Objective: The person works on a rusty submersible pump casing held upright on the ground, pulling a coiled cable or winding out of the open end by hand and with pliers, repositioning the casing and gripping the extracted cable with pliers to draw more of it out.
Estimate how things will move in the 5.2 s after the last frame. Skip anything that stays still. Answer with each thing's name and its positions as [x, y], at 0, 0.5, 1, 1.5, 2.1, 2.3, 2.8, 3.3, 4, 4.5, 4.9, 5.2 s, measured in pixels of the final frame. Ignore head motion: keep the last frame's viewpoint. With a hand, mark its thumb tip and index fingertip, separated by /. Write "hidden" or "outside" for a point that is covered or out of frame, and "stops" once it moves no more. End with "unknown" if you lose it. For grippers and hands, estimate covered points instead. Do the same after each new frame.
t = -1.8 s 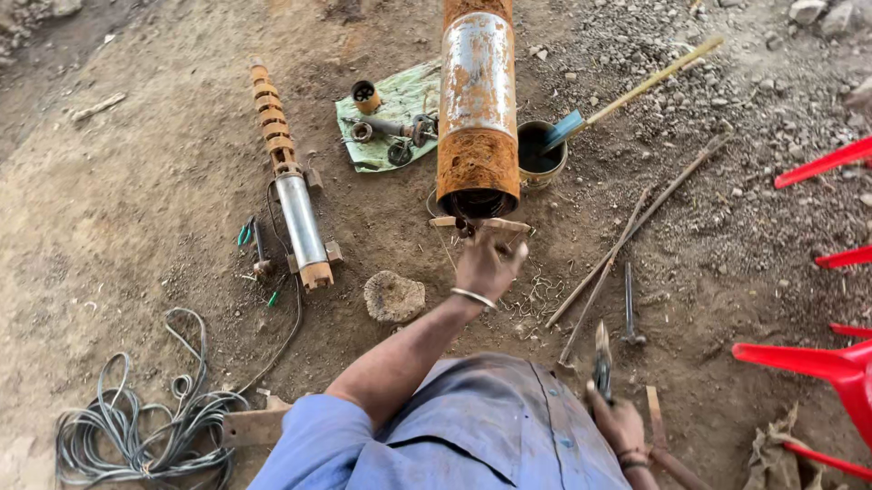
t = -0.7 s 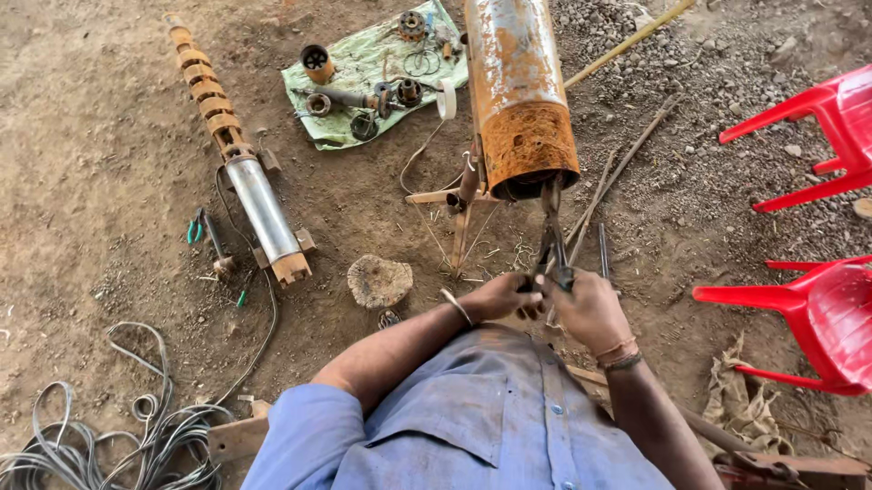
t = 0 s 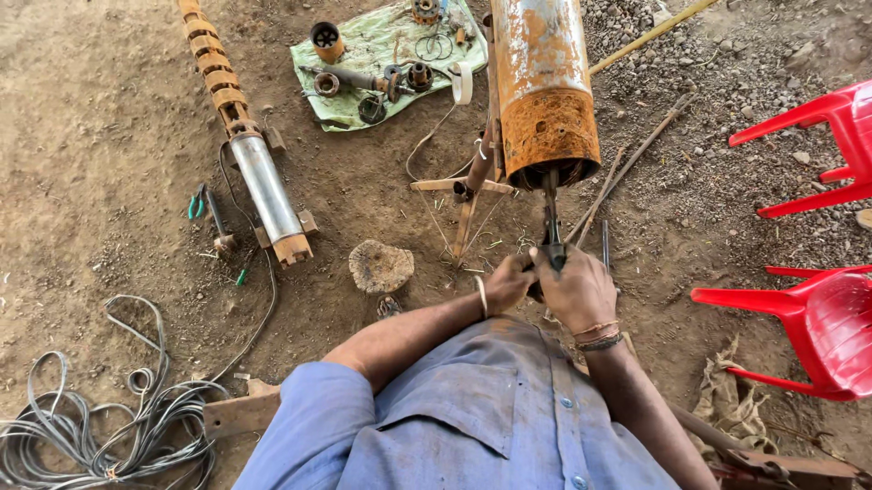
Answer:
metal locking pliers: [552, 229] [539, 238] [533, 237] [538, 240] [545, 242] [547, 239] [556, 235] [555, 236] [535, 237] stops
left hand: [543, 270]/[550, 271] [517, 245]/[517, 243] [522, 249]/[520, 251] [511, 243]/[513, 252] [515, 250]/[517, 261] [517, 252]/[520, 264] [518, 252]/[523, 266] [515, 248]/[523, 268] [510, 245]/[520, 253] [539, 274]/[538, 248] [540, 270]/[537, 254] [541, 265]/[531, 249]
right hand: [539, 255]/[555, 268] [520, 249]/[519, 242] [508, 256]/[518, 252] [520, 265]/[534, 261] [523, 270]/[542, 269] [527, 267]/[547, 271] [530, 257]/[551, 268] [531, 261]/[548, 263] [514, 251]/[515, 258] [504, 240]/[510, 258] [511, 237]/[515, 254] [544, 239]/[536, 239]

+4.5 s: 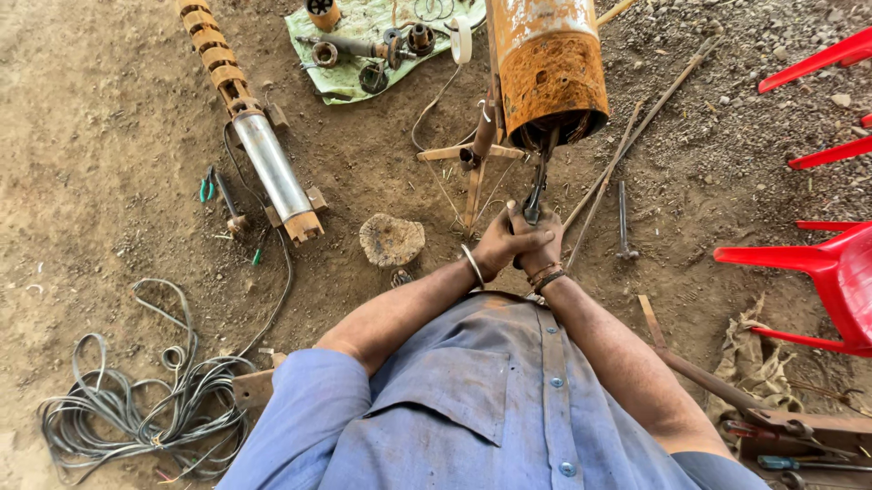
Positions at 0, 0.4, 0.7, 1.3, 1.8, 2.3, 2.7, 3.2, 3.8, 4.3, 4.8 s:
metal locking pliers: [535, 195] [538, 195] [542, 194] [547, 195] [614, 319] [607, 320] [605, 318] [601, 322] [601, 320] [599, 326] [597, 319]
left hand: [544, 238]/[544, 211] [546, 234]/[544, 218] [547, 229]/[536, 212] [567, 232]/[539, 245] [548, 124]/[496, 137] [536, 128]/[491, 126] [533, 132]/[481, 120] [536, 132]/[481, 113] [553, 129]/[485, 95] [517, 138]/[481, 94] [584, 174]/[535, 138]
right hand: [509, 205]/[515, 224] [516, 202]/[520, 219] [551, 202]/[542, 202] [540, 244]/[553, 248] [591, 330]/[591, 349] [586, 333]/[586, 355] [587, 331]/[588, 355] [584, 336]/[589, 361] [583, 333]/[588, 362] [580, 337]/[587, 369] [581, 332]/[590, 358]

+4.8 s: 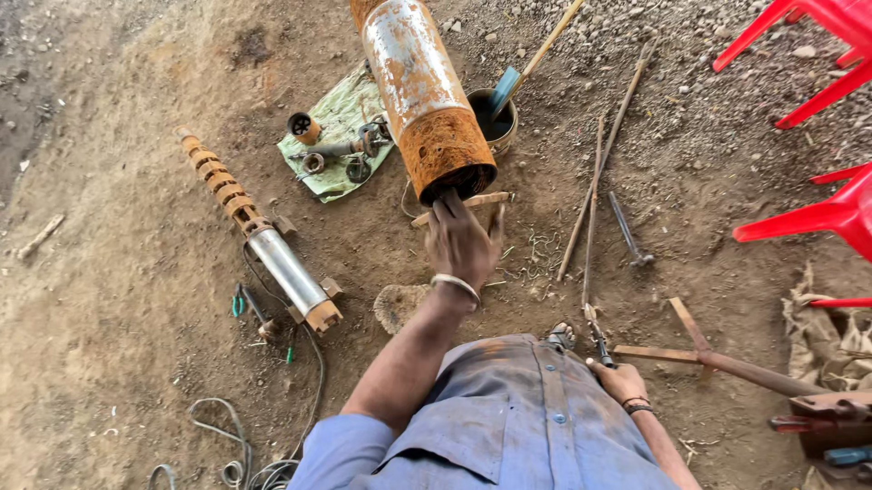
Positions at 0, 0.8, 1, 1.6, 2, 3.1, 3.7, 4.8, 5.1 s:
metal locking pliers: [598, 339] [631, 343] [630, 347] [571, 243] [511, 249] [504, 237] [495, 236] [488, 231] [495, 230]
left hand: [499, 213]/[447, 195] [500, 158]/[468, 170] [500, 160]/[482, 174] [552, 309]/[555, 313] [515, 314]/[529, 297] [513, 280]/[521, 282] [502, 254]/[505, 241] [496, 258]/[501, 259] [472, 261]/[471, 257]
right hand: [584, 357]/[605, 382] [610, 345]/[620, 369] [615, 358]/[620, 378] [569, 281]/[558, 289] [507, 280]/[518, 289] [493, 271]/[517, 273] [483, 265]/[503, 260] [468, 254]/[481, 250] [481, 247]/[489, 243]

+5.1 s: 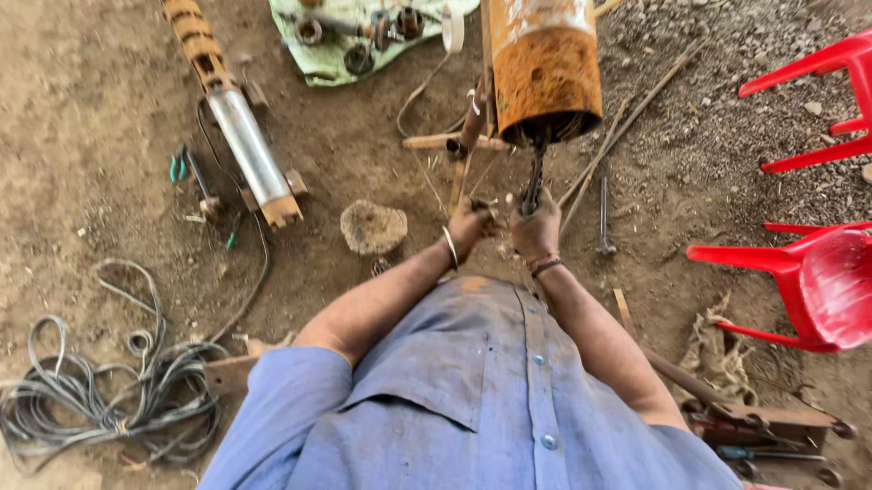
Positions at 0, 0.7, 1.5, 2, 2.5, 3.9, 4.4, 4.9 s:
metal locking pliers: [534, 184] [540, 179] [521, 210] [581, 272] [591, 308] [596, 299] [616, 311] [636, 221]
left hand: [494, 208]/[492, 202] [563, 224]/[555, 213] [530, 236]/[529, 231] [550, 113]/[464, 72] [522, 117]/[477, 100] [569, 129]/[531, 122] [565, 122]/[548, 118] [584, 296]/[574, 297]
right hand: [513, 196]/[521, 195] [547, 192]/[534, 196] [512, 242]/[519, 242] [561, 287]/[561, 310] [570, 325]/[568, 347] [581, 319]/[583, 338] [599, 328]/[601, 346] [621, 242]/[594, 249]

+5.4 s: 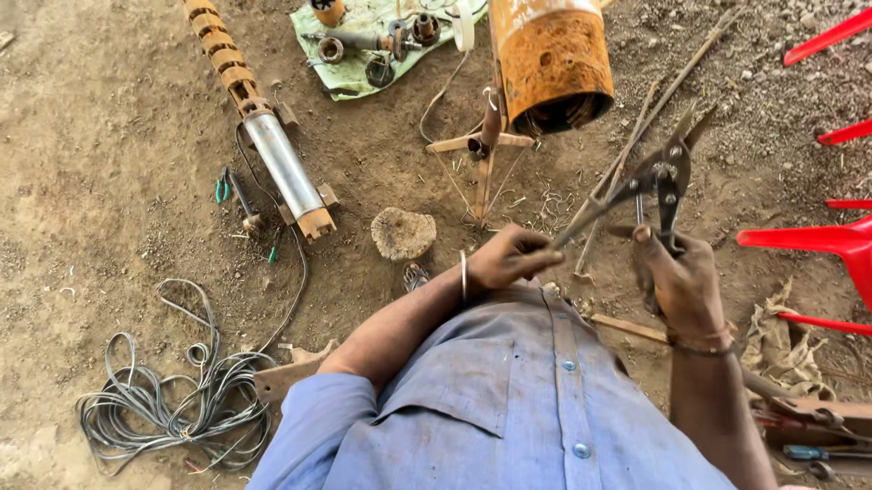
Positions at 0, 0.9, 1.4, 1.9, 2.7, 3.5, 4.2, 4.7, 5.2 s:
rusty cylindrical pump casing: [546, 22] [546, 22] [546, 22] [546, 22] [546, 22] [546, 22] [546, 22] [546, 22] outside
metal locking pliers: [657, 180] [563, 168] [545, 186] [552, 175] [564, 186] [619, 328] [633, 339] [645, 384] [630, 350]
left hand: [558, 263]/[553, 271] [558, 195]/[567, 207] [514, 170]/[536, 198] [565, 226]/[546, 191] [569, 232]/[554, 218] [529, 139]/[523, 116] [567, 120]/[538, 112] [589, 130]/[584, 108] [583, 91]/[590, 82]
right hand: [638, 227]/[624, 241] [548, 194]/[576, 209] [521, 190]/[530, 198] [525, 192]/[543, 201] [553, 215]/[552, 223] [596, 331]/[605, 364] [618, 343]/[631, 366] [628, 361]/[631, 383] [609, 343]/[612, 365]

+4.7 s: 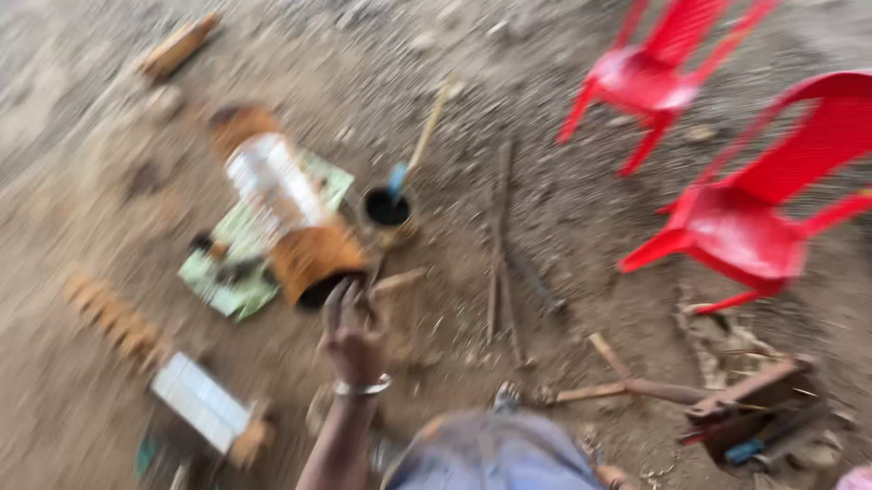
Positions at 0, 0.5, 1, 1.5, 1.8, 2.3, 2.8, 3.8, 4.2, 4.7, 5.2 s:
metal locking pliers: [595, 453] [565, 427] [571, 460] [553, 448] [542, 441] [545, 423] [445, 327] [389, 339] [377, 329] [372, 332] [372, 324]
left hand: [367, 295]/[353, 284] [364, 264]/[366, 256] [344, 271]/[346, 262] [374, 271]/[371, 259] [370, 279]/[362, 260] [308, 297]/[308, 277] [408, 374]/[416, 381] [408, 389]/[412, 395] [394, 356]/[404, 363] [374, 364]/[363, 344] [347, 351]/[366, 347]
right hand: [567, 439]/[588, 459] [543, 431]/[563, 450] [554, 445]/[574, 466] [555, 432]/[576, 455] [533, 433]/[553, 460] [524, 436]/[549, 460] [443, 350]/[440, 365] [399, 369]/[421, 380] [368, 360]/[402, 360] [361, 363]/[361, 364] [361, 349]/[370, 353]

